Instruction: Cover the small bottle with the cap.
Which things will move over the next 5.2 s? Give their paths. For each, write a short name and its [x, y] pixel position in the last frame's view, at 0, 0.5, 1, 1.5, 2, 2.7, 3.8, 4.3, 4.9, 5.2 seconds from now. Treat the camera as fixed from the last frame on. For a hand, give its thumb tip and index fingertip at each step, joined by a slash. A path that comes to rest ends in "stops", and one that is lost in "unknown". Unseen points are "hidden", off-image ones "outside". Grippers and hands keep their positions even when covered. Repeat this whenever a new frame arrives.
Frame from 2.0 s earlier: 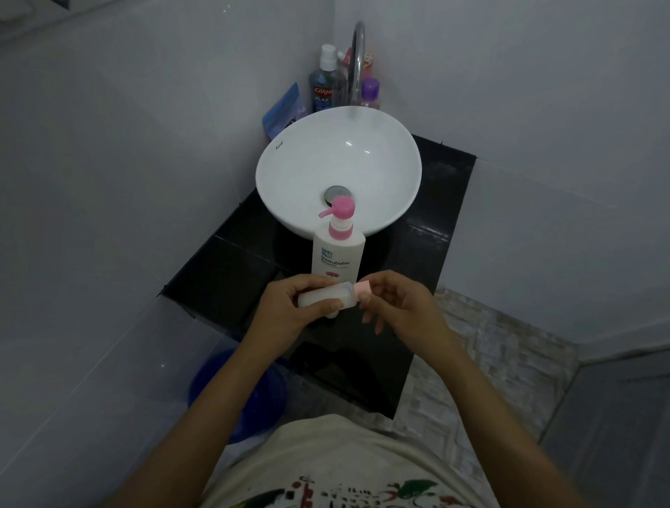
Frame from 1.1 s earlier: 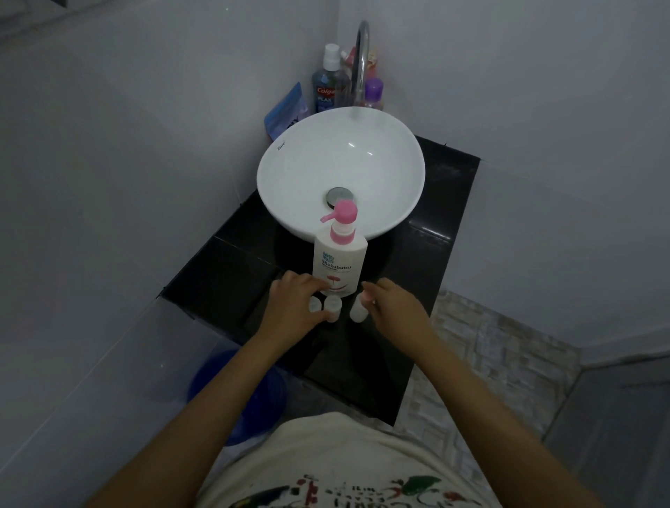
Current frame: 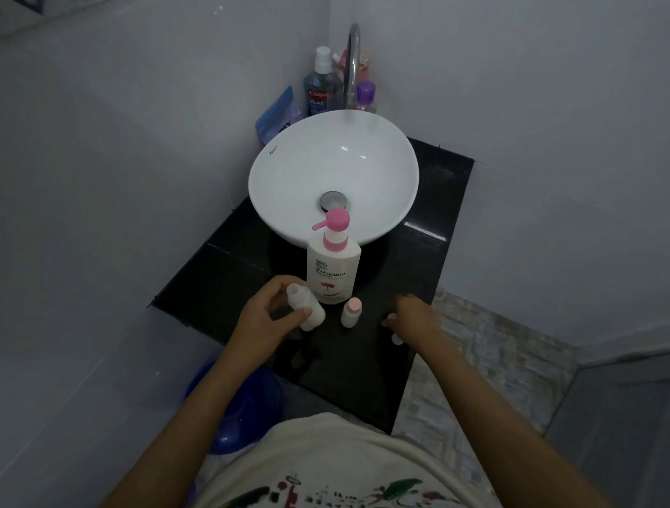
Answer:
small bottle with pink cap: [305, 304] [306, 303] [325, 314] [316, 311] [315, 313] [319, 315] [335, 312] [325, 315] [325, 324] [325, 324]
small translucent white bottle: [308, 325] [308, 325] [308, 325] [308, 325] [308, 325] [308, 325] [308, 325] [308, 325] [289, 328] [276, 335]
small pink cap: hidden [389, 297] [358, 301] [350, 298] [350, 299] [353, 304] [354, 292] [328, 300] [327, 308] [327, 308]
left hand: [307, 312]/[307, 289] [310, 303]/[310, 282] [334, 315]/[340, 294] [326, 312]/[332, 288] [326, 312]/[333, 289] [329, 314]/[334, 293] [318, 314]/[318, 288] [298, 332]/[292, 303] [308, 330]/[308, 309] [296, 325]/[294, 306]
right hand: [386, 321]/[397, 312] [387, 294]/[388, 287] [361, 309]/[355, 287] [353, 294]/[353, 290] [353, 295]/[350, 282] [357, 298]/[352, 286] [353, 290]/[349, 278] [331, 299]/[329, 286] [336, 306]/[335, 286] [390, 325]/[399, 311]

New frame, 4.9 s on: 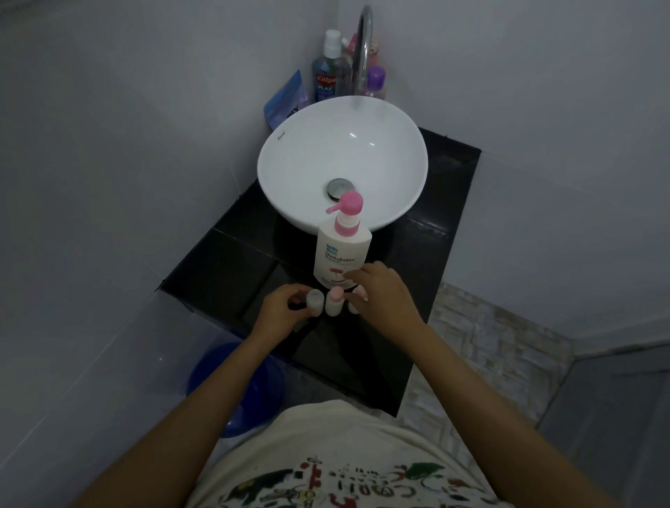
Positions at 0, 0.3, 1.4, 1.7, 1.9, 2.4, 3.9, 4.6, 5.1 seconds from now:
small translucent white bottle: [314, 303] [305, 302] [334, 319] [333, 320] [335, 316] [332, 309] [332, 303] [330, 293] [328, 291]
small white cap: hidden [404, 324] [362, 286] [366, 295] [371, 295] [368, 289] [365, 291] [365, 281] [362, 277]
left hand: [316, 314]/[316, 294] [305, 309]/[303, 290] [330, 305]/[335, 288] [333, 306]/[344, 291] [334, 301]/[344, 287] [331, 295]/[342, 279] [332, 293]/[342, 277] [329, 285]/[339, 271] [328, 283]/[337, 268]
right hand: [345, 291]/[344, 271] [398, 311]/[406, 298] [372, 293]/[363, 276] [372, 295]/[365, 289] [370, 275]/[378, 303] [374, 291]/[367, 281] [367, 282]/[368, 284] [367, 263]/[365, 278] [361, 277]/[358, 276]

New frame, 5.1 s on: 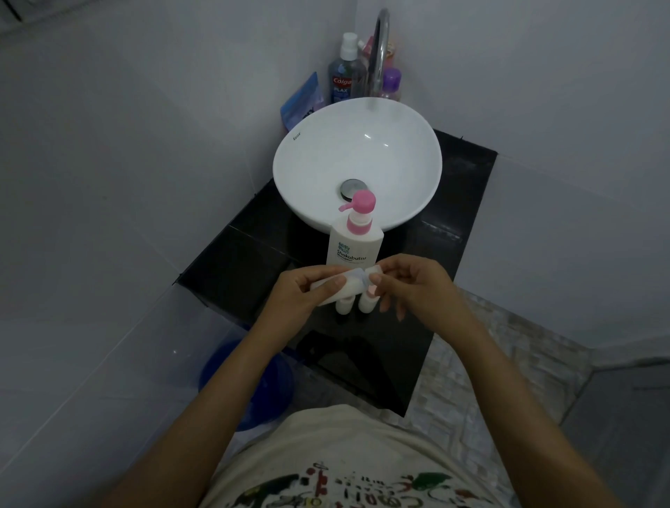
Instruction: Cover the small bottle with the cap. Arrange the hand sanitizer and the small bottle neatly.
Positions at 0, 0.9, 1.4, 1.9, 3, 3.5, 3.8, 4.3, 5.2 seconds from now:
white pump bottle with pink pump: [355, 243] [355, 243] [355, 243] [354, 245] [208, 221] [191, 219] stops
small bottle with pink cap: [344, 306] [344, 306] [344, 306] [344, 306] [344, 306] [344, 306] [344, 306] [344, 306] [278, 265]
small translucent white bottle: [339, 287] [322, 298] [324, 296] [321, 296] [321, 296] [321, 296] [321, 296] [321, 296] [244, 275]
small pink cap: hidden [347, 291] [347, 291] [347, 291] [347, 291] [347, 291] [347, 291] [347, 291] [276, 253]
small white cap: [373, 274] [330, 275] [328, 286] [322, 286] [322, 286] [322, 286] [322, 286] [322, 286] [237, 265]
left hand: [339, 280]/[349, 266] [331, 302]/[329, 281] [329, 307]/[328, 289] [325, 271]/[321, 237] [211, 245]/[193, 233] [198, 238]/[174, 232] [196, 235]/[174, 231] [300, 276]/[288, 264] [250, 280]/[240, 267]
right hand: [372, 275]/[369, 273] [373, 271]/[374, 268] [386, 275]/[393, 266] [367, 267]/[369, 252] [236, 230]/[228, 221] [219, 221]/[209, 216] [220, 222]/[213, 218] [325, 264]/[328, 255] [273, 269]/[282, 261]

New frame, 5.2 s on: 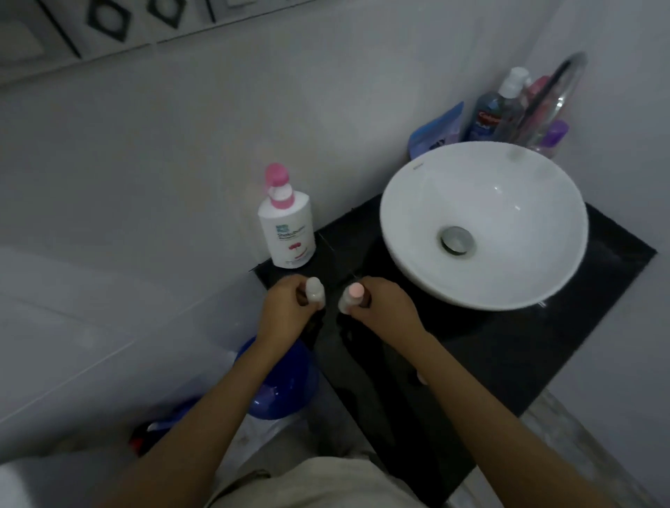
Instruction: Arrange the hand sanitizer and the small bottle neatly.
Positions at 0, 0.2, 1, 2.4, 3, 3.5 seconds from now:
small bottle with pink cap: [422, 378] [422, 378] hidden [385, 319] [322, 253] [322, 256]
small bottle with pink cap: [351, 299] [317, 272] [306, 264] stops
small translucent white bottle: [315, 295] [291, 278] stops
small pink cap: [356, 290] [320, 264] [306, 254] stops
small white cap: [313, 285] [288, 268] [289, 261] stops
left hand: [319, 303]/[314, 286] [297, 286]/[289, 278] [301, 279]/[289, 269] [346, 369]/[345, 344] [346, 368]/[348, 339] [349, 373]/[349, 345]
right hand: [347, 305]/[357, 299] [316, 275]/[328, 275] [308, 266]/[313, 263] [380, 327]/[392, 317] [323, 258]/[326, 254] [369, 320]/[379, 300]

